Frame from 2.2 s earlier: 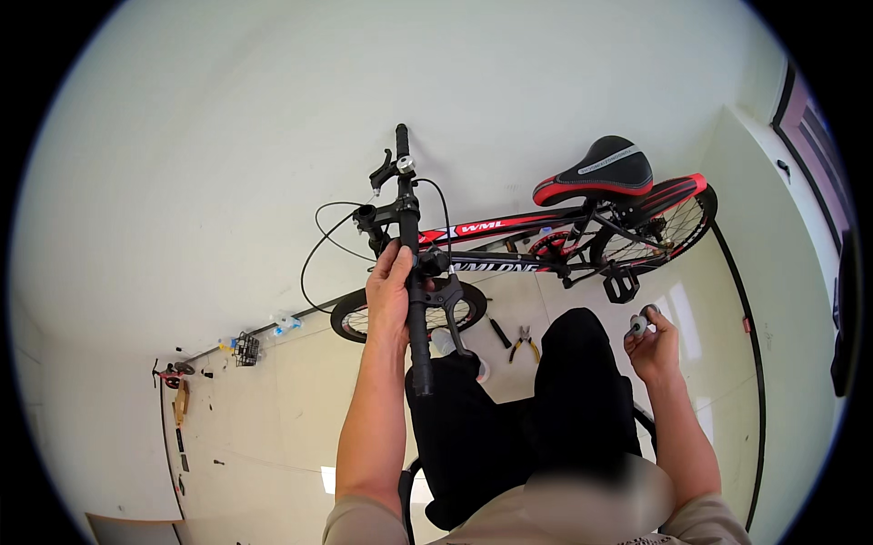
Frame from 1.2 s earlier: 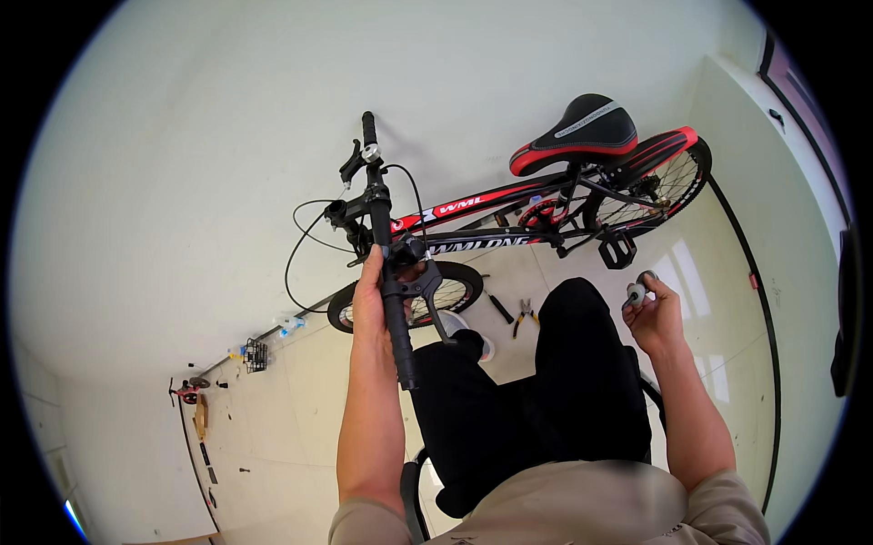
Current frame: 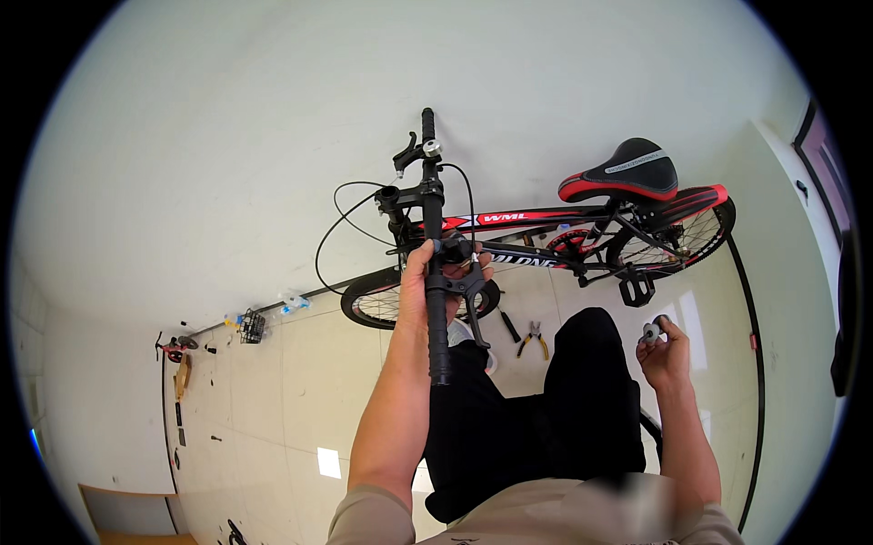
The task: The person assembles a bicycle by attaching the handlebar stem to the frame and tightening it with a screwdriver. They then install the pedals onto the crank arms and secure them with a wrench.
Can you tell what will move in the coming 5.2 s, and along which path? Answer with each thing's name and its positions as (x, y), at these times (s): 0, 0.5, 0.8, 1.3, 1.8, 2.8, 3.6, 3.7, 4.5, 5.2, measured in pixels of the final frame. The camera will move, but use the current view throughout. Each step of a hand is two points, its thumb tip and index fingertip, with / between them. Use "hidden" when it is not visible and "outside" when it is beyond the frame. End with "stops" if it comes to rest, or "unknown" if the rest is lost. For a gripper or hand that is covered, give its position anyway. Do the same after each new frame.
gray-handled screwdriver: (652, 331) (652, 332) (651, 331) (649, 332) (649, 331) (647, 334) (458, 246) (455, 248) (497, 229) (431, 239)
black thumb gear shifter: (456, 252) (454, 248) (453, 248) (445, 239) (455, 245) (460, 235) (441, 242) (440, 244) (452, 235) (448, 239)
left hand: (427, 238)/(464, 240) (430, 238)/(465, 239) (424, 235)/(449, 240) (411, 236)/(449, 233) (436, 222)/(452, 234) (433, 224)/(462, 236) stops
right hand: (664, 318)/(660, 320) (664, 318)/(660, 321) (663, 317)/(659, 321) (662, 315)/(658, 320) (662, 315)/(659, 319) (640, 298)/(640, 288) (449, 267)/(435, 227) (447, 270)/(430, 229) (465, 247)/(477, 224) (439, 247)/(433, 231)

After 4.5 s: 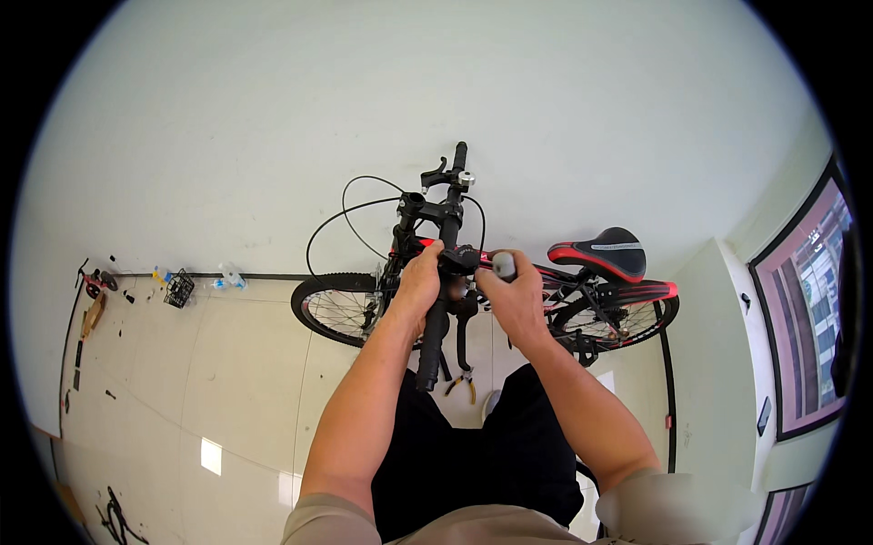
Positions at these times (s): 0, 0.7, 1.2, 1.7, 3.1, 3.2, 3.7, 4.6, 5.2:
gray-handled screwdriver: (505, 266) (445, 255) (482, 276) (454, 280) (487, 276) (490, 271) (484, 278) (504, 279) (497, 270)
right hand: (475, 272)/(485, 257) (450, 265)/(448, 249) (468, 279)/(468, 258) (440, 277)/(446, 259) (460, 276)/(472, 274) (466, 278)/(476, 276) (464, 275)/(482, 284) (479, 283)/(489, 284) (473, 278)/(477, 257)

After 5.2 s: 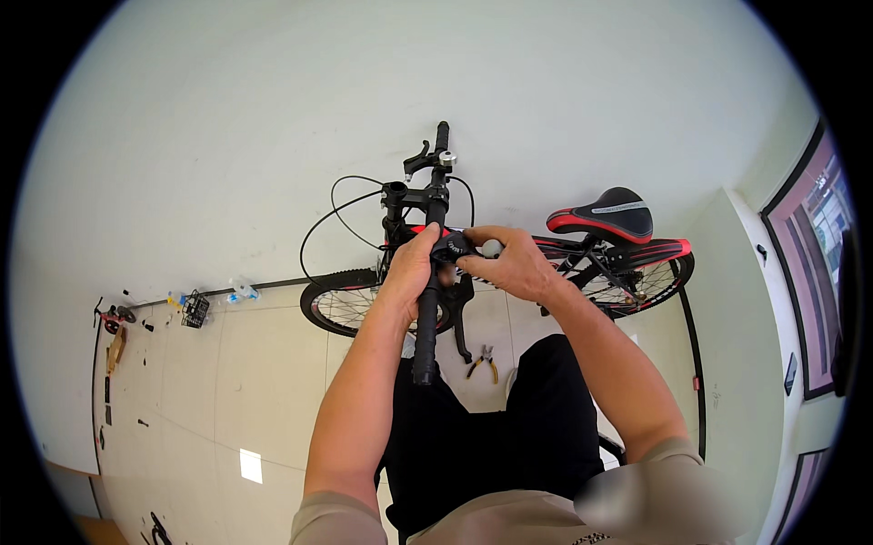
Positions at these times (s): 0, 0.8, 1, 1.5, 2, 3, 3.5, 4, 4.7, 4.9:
gray-handled screwdriver: (491, 249) (489, 242) (493, 240) (533, 261) (635, 396) (577, 397) stops
black thumb gear shifter: (454, 245) (452, 246) (455, 245) (458, 245) (452, 254) (441, 252) stops
left hand: (434, 222)/(453, 245) (433, 221)/(451, 246) (436, 222)/(453, 244) (433, 220)/(451, 245) (419, 225)/(445, 250) (415, 234)/(434, 253) (434, 261)/(402, 228) (419, 269)/(403, 232) (430, 242)/(415, 248) (426, 242)/(417, 245)
right hand: (465, 260)/(470, 238) (473, 267)/(465, 253) (477, 268)/(467, 259) (506, 274)/(503, 241) (649, 370)/(648, 365) (594, 364)/(590, 357) stops

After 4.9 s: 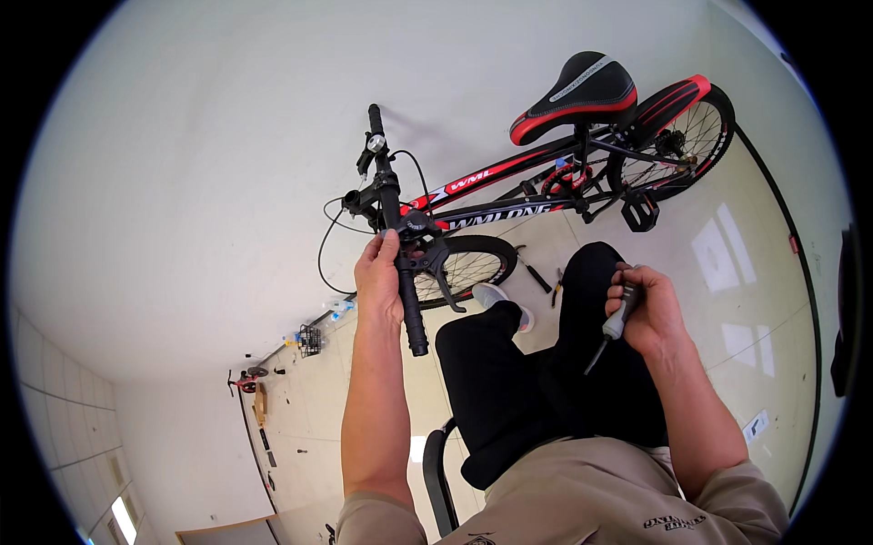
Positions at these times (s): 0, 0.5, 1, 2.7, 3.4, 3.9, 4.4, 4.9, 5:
left hand: (392, 230)/(397, 230) (378, 234)/(404, 231) (373, 235)/(403, 230) (378, 232)/(405, 228) stops

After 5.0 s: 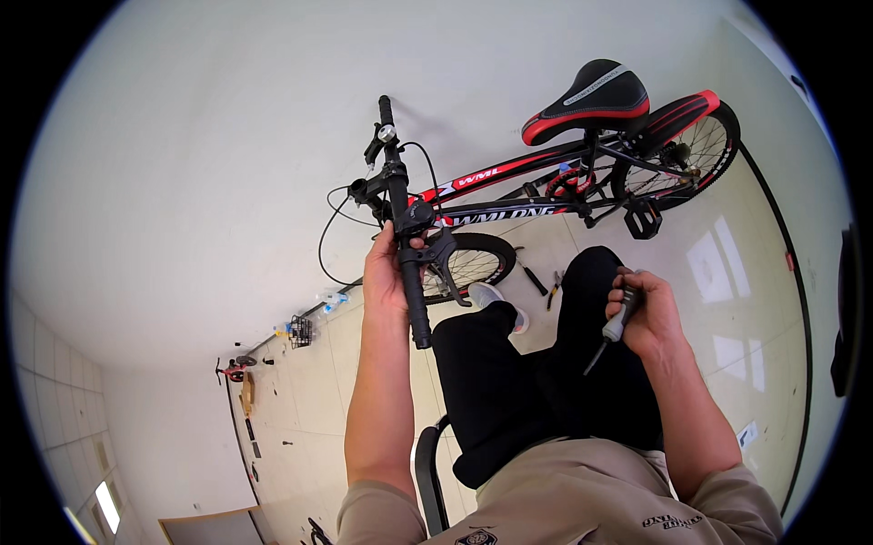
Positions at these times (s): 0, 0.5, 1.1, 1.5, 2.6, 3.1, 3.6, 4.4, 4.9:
gray-handled screwdriver: (617, 324) (616, 325) (620, 323) (640, 298) (659, 275) (646, 296) (634, 312) (627, 319) (623, 319)
black thumb gear shifter: (419, 215) (419, 216) (424, 214) (428, 216) (442, 198) (431, 215) stops
left hand: (386, 220)/(409, 217) (386, 223)/(406, 218) (389, 221)/(410, 219) (404, 211)/(419, 210) (423, 197)/(436, 203) (410, 211)/(427, 210) (397, 225)/(422, 225) (413, 229)/(396, 221) (405, 215)/(404, 220)
right hand: (628, 276)/(624, 271) (629, 277)/(622, 269) (631, 274)/(625, 267) (644, 255)/(633, 252) (652, 244)/(646, 243) (646, 259)/(639, 259) (643, 269)/(636, 264) (637, 272)/(629, 267) (633, 273)/(627, 267)

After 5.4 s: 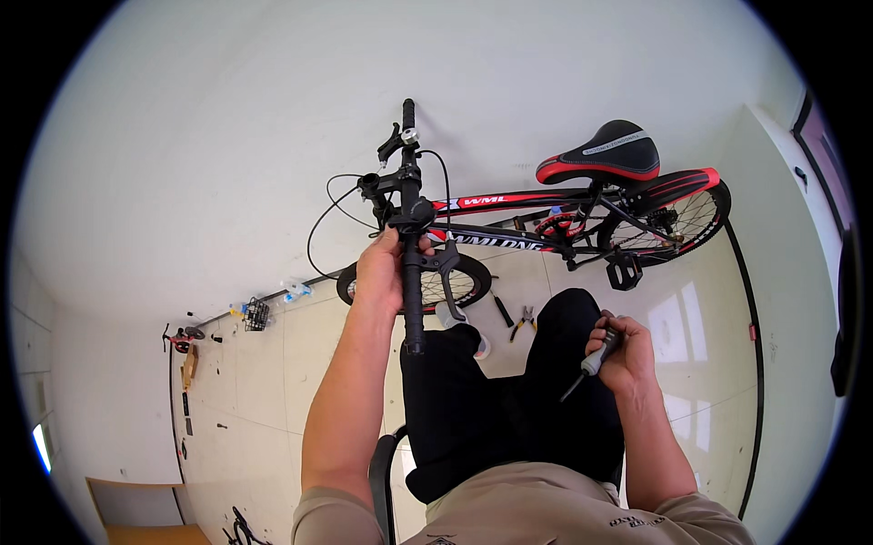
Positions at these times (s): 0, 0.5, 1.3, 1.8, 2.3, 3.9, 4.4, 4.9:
gray-handled screwdriver: (596, 360) (599, 356) (602, 344) (608, 315) stops
black thumb gear shifter: (419, 213) (429, 222) (425, 219) (395, 219) (393, 219) (392, 217) (398, 216) (418, 218)
left hand: (392, 227)/(413, 226) (392, 223)/(418, 228) (408, 209)/(405, 216) (373, 228)/(407, 225) (369, 232)/(401, 228) (372, 232)/(401, 226) (378, 226)/(382, 188) (396, 221)/(410, 191)
right hand: (612, 319)/(607, 313) (615, 316)/(610, 310) (630, 308)/(616, 310) (636, 304)/(623, 311) (634, 306)/(624, 317) stops

